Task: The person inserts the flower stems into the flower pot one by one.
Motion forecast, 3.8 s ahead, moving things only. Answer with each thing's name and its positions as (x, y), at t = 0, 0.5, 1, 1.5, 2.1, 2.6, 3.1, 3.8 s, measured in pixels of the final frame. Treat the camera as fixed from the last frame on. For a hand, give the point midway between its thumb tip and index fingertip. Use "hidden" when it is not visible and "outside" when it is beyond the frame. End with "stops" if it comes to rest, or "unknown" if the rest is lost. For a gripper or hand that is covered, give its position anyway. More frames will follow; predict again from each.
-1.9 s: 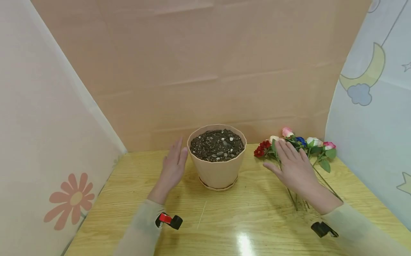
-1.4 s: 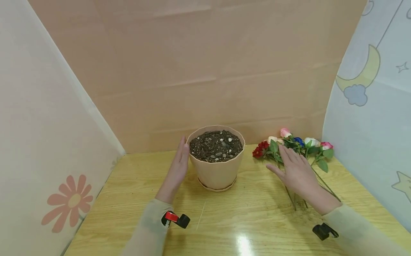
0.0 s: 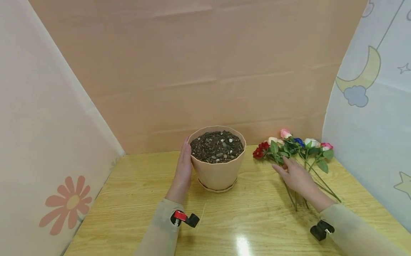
peach rose: (275, 149) (275, 149) (275, 149) (276, 150) (276, 148) (273, 128) (270, 98) (249, 70)
right hand: (283, 162) (285, 164) (285, 168) (285, 169) (286, 162) (279, 147) (273, 124) (245, 99)

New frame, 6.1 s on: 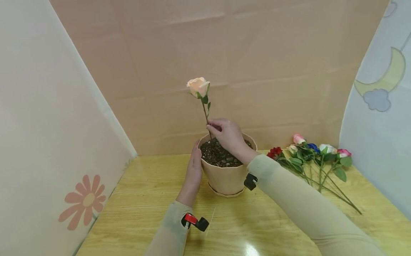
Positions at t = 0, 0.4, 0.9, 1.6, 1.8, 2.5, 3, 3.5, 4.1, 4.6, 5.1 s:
pink rose: (304, 148) (304, 148) (304, 148) (304, 148) (304, 148) (304, 148) (304, 148) (304, 148) (304, 148) (304, 148) (313, 151)
right hand: (209, 124) (211, 124) (211, 123) (236, 117) (248, 118) (287, 129) (304, 144) (319, 159) (335, 167) (336, 175) (334, 177)

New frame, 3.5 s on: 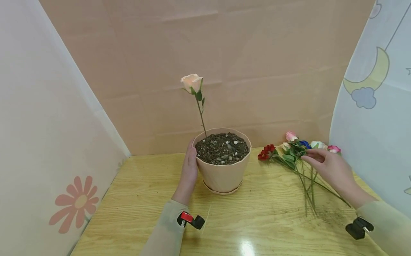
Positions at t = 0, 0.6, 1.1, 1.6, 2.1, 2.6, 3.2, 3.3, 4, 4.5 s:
pink rose: (299, 146) (299, 146) (299, 146) (300, 147) (301, 141) (295, 124) (282, 98) (281, 94) (251, 71) (227, 74)
right hand: (310, 156) (325, 163) (327, 170) (325, 172) (326, 166) (313, 152) (288, 132) (284, 129) (251, 111) (228, 110)

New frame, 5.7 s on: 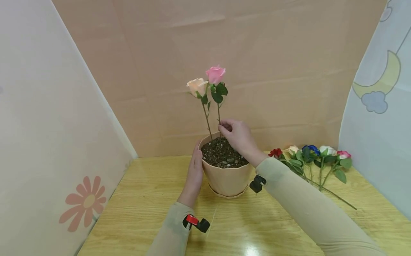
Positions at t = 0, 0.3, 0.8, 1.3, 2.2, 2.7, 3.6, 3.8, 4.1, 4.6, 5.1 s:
right hand: (221, 126) (221, 128) (221, 131) (222, 130) (242, 119) (274, 121) (313, 150) (318, 158) (323, 166) (323, 176) (321, 180)

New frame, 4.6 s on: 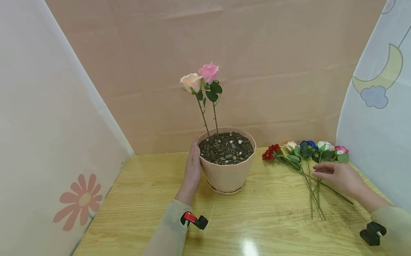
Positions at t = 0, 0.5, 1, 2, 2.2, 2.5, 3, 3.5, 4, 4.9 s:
blue rose: (308, 151) (308, 151) (307, 151) (300, 151) (299, 149) (301, 140) (304, 122) (297, 108) (287, 88) (256, 62)
right hand: (320, 173) (318, 177) (315, 179) (315, 175) (317, 172) (317, 166) (311, 151) (300, 135) (286, 118) (253, 95)

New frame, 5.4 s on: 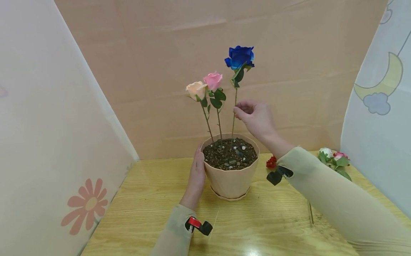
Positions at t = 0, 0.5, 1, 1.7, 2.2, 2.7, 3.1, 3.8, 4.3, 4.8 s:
blue rose: (237, 81) (232, 94) (232, 98) stops
right hand: (238, 108) (235, 119) (233, 123) (235, 125) (235, 126) (236, 126) (240, 125) (276, 127) (301, 144) (319, 162)

